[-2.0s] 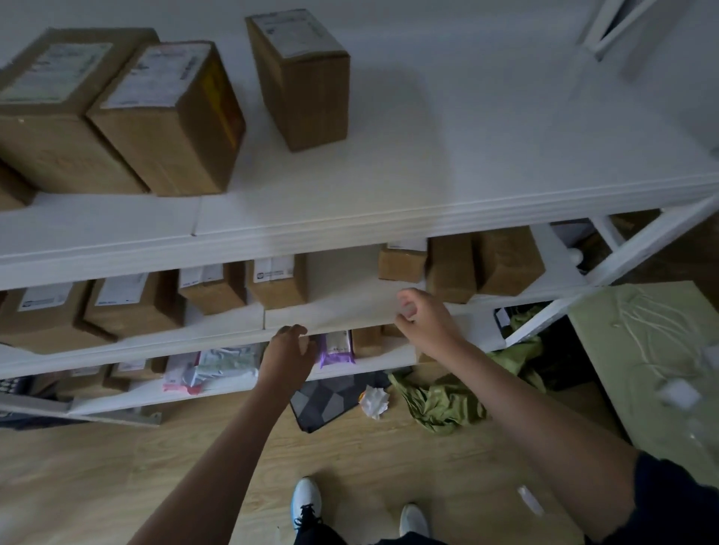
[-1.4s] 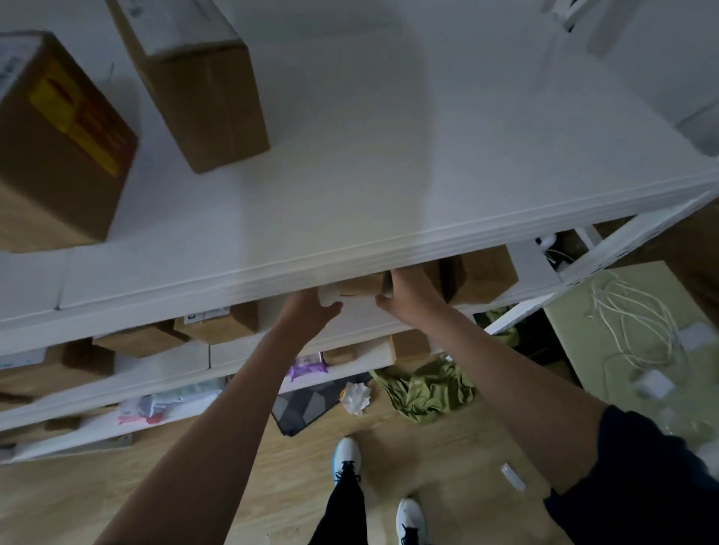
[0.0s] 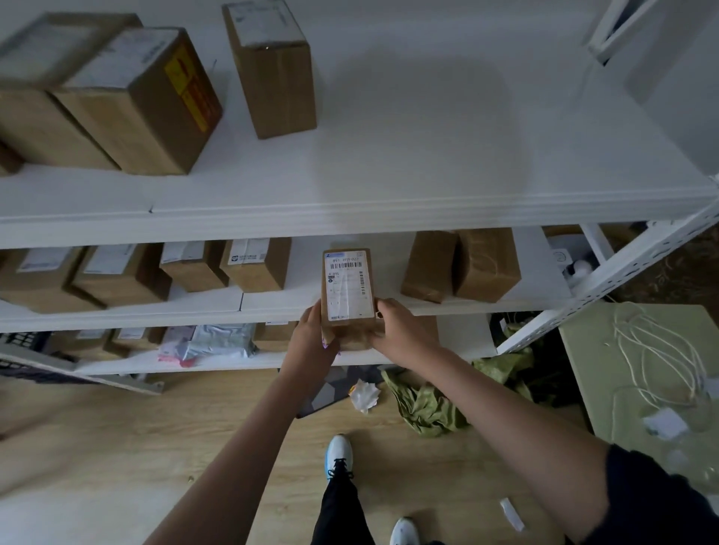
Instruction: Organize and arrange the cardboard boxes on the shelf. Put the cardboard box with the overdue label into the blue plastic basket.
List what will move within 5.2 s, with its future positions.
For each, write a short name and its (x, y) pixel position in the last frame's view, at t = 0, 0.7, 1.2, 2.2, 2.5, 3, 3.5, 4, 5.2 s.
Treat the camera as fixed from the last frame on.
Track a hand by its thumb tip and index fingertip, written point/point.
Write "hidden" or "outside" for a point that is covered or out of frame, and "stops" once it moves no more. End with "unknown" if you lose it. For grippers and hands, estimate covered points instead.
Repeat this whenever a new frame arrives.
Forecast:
small cardboard box with white shipping label: (348, 292) (324, 265) stops
slim cardboard box with blue-outlined overdue label: (429, 266) (429, 266) (429, 266) (408, 269) (379, 270) (367, 272) (415, 272) (376, 275) (387, 332)
left hand: (338, 341)/(334, 303) (314, 305)/(309, 290) (400, 323)/(391, 305) (403, 311)/(391, 292) (371, 309)/(358, 284) (362, 300)/(354, 280) (412, 300)/(406, 283) (365, 304)/(357, 287) (386, 385)/(369, 346)
right hand: (362, 334)/(365, 308) (355, 293)/(362, 269) (454, 325)/(459, 309) (440, 299)/(433, 277) (400, 286)/(393, 268) (394, 279)/(388, 265) (429, 290)/(432, 276) (402, 293)/(398, 277) (409, 380)/(405, 321)

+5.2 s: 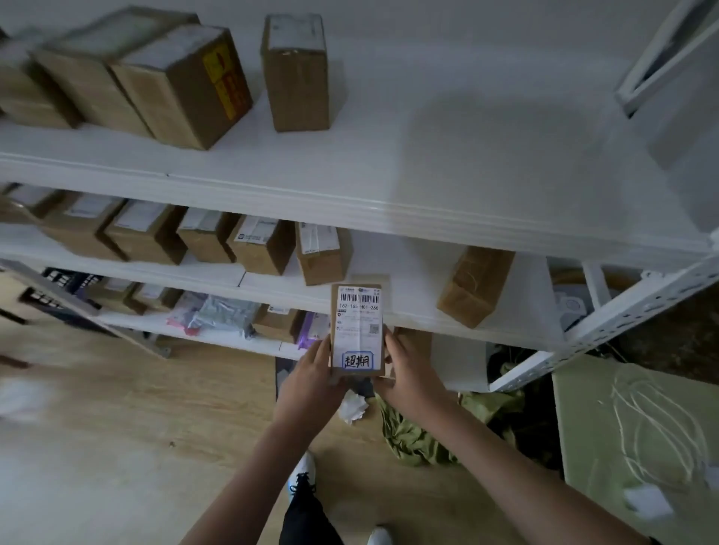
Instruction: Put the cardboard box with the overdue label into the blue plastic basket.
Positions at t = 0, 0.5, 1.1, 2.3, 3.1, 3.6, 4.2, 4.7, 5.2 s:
slim cardboard box with blue-outlined overdue label: (358, 328) (150, 369) outside outside outside outside outside outside hidden
left hand: (346, 378)/(339, 338) (150, 432)/(129, 390) outside outside outside outside outside outside outside
right hand: (369, 378)/(377, 321) (180, 407)/(170, 353) outside outside outside outside outside outside outside

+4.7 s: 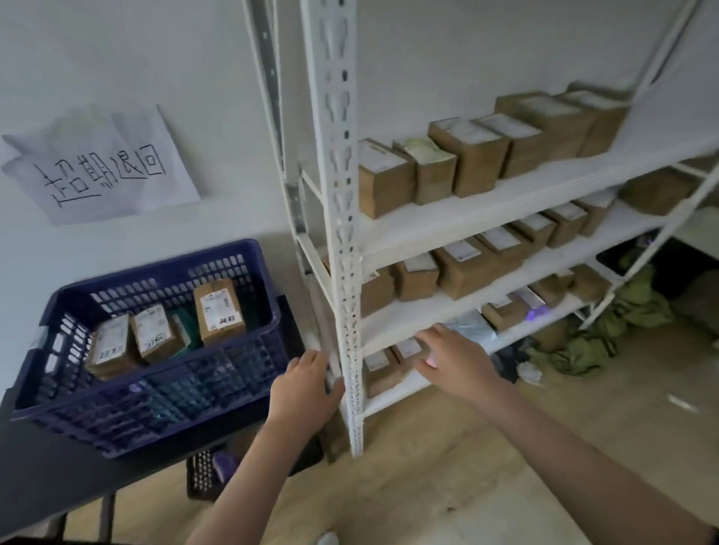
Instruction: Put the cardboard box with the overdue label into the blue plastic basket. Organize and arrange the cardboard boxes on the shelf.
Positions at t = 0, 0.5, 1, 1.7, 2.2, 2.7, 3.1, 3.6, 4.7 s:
taped cardboard box with handwritten overdue label: (657, 191) (657, 191) (657, 191) (657, 191) (670, 193) (668, 192) (648, 202) (652, 201) (637, 205)
left hand: (344, 374)/(333, 353) (494, 311)/(480, 296) (636, 257)/(618, 247) (678, 209)/(659, 202) (687, 198)/(665, 197) (681, 211)/(662, 212) (657, 214)/(637, 214) (668, 203)/(647, 202) (655, 208)/(636, 203)
right hand: (415, 355)/(416, 335) (557, 301)/(554, 290) (697, 258)/(691, 249) (718, 203)/(713, 199) (700, 192)/(691, 188) (697, 195)/(680, 182) (673, 199)/(658, 188) (675, 197)/(663, 185) (659, 205)/(647, 195)

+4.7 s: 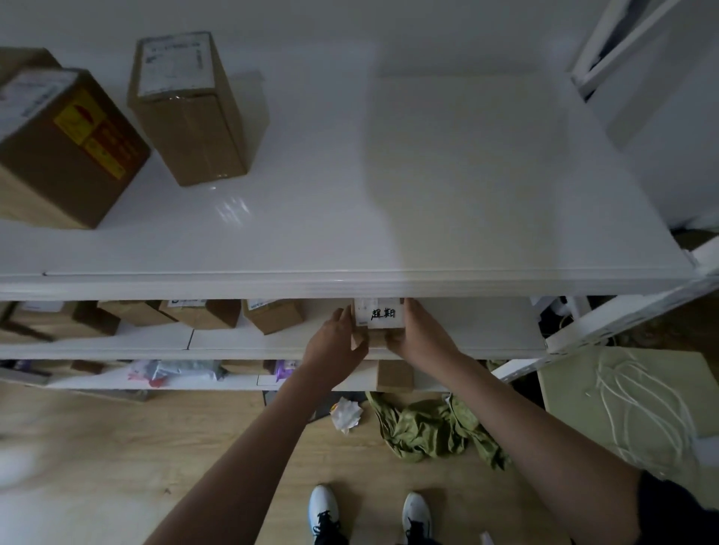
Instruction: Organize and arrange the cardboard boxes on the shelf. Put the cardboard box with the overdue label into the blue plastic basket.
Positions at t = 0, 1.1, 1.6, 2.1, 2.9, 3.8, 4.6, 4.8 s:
taped cardboard box with handwritten overdue label: (379, 317) (259, 401) (25, 493) outside outside outside outside outside
left hand: (367, 340)/(357, 315) (271, 472)/(242, 433) outside outside outside outside outside outside
right hand: (385, 338)/(395, 308) (296, 449)/(286, 403) (67, 528)/(59, 485) outside outside outside outside outside

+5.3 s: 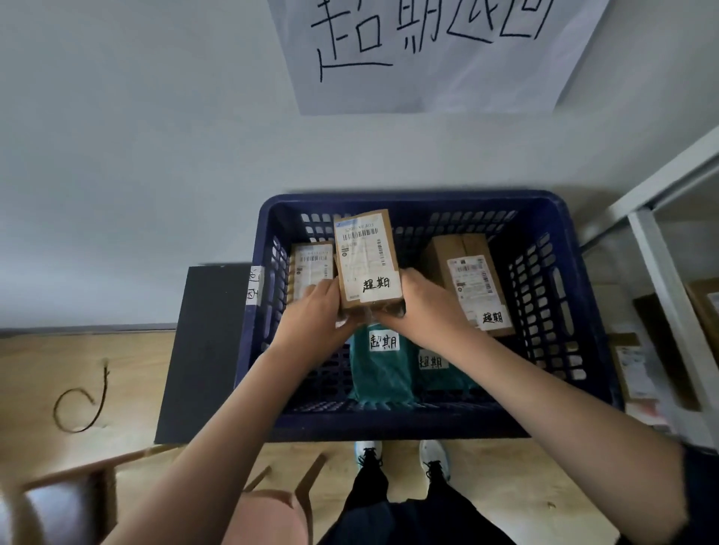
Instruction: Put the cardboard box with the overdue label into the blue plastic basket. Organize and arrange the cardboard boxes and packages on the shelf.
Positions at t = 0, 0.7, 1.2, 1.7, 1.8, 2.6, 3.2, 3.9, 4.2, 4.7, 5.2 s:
taped cardboard box with handwritten overdue label: (368, 261) (352, 273) (352, 273) (352, 273) (352, 273) hidden hidden hidden hidden hidden hidden
wide cardboard box with yellow-marked shipping label: (591, 392) (591, 392) (591, 392) (591, 392) (591, 392) (591, 392) (592, 394) (616, 422) (617, 422) (594, 407) (593, 403)
left hand: (362, 313)/(346, 289) (337, 330)/(324, 308) (392, 405)/(371, 359) outside/(668, 537) outside (660, 507)/(639, 471) (578, 418)/(561, 398) (596, 451)/(596, 432) (597, 451)/(596, 432) (579, 430)/(573, 416) (617, 446)/(612, 435)
right hand: (370, 314)/(382, 276) (394, 326)/(410, 282) (485, 406)/(496, 352) outside outside outside (598, 422)/(608, 411) (614, 449)/(633, 416) (616, 448)/(636, 416) (598, 427)/(608, 397) (647, 432)/(646, 410)

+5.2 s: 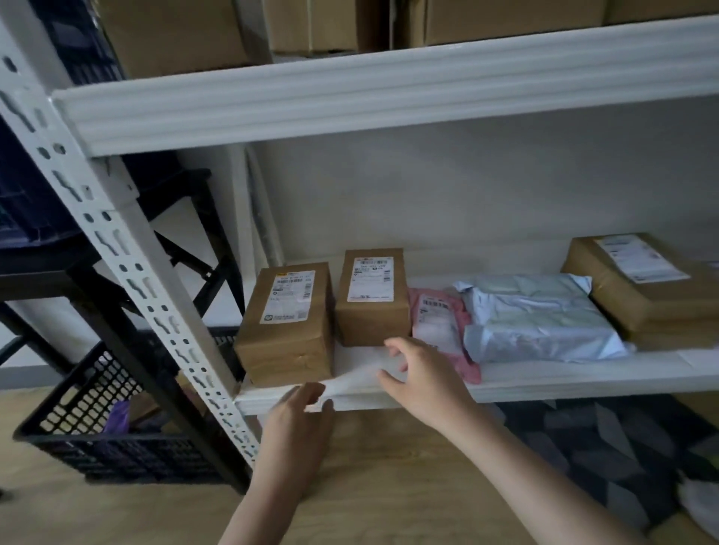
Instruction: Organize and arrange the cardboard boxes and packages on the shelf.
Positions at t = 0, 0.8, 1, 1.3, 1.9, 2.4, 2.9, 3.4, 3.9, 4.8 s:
cardboard box with red-edged shipping label: (372, 294) (372, 294) (375, 296) (386, 341) (387, 323) (386, 318) (374, 330) (364, 321) stops
small pink mailer package: (440, 326) (440, 326) (440, 326) (440, 326) (440, 326) (440, 326) (440, 326) (440, 326) (440, 326) (463, 354)
left hand: (329, 401)/(327, 385) (362, 349)/(334, 317) (367, 351)/(335, 313) (369, 420)/(353, 372) (362, 390)/(341, 331) (358, 398)/(339, 341) (350, 385)/(342, 336) (417, 421)/(421, 412) (462, 367)/(422, 325) (459, 408)/(425, 361)
right hand: (375, 366)/(382, 335) (401, 344)/(410, 329) (399, 343)/(408, 332) (419, 397)/(431, 382) (415, 378)/(425, 326) (422, 388)/(434, 332) (398, 369)/(406, 328) (464, 359)/(474, 327) (479, 367)/(481, 340) (489, 407)/(487, 361)

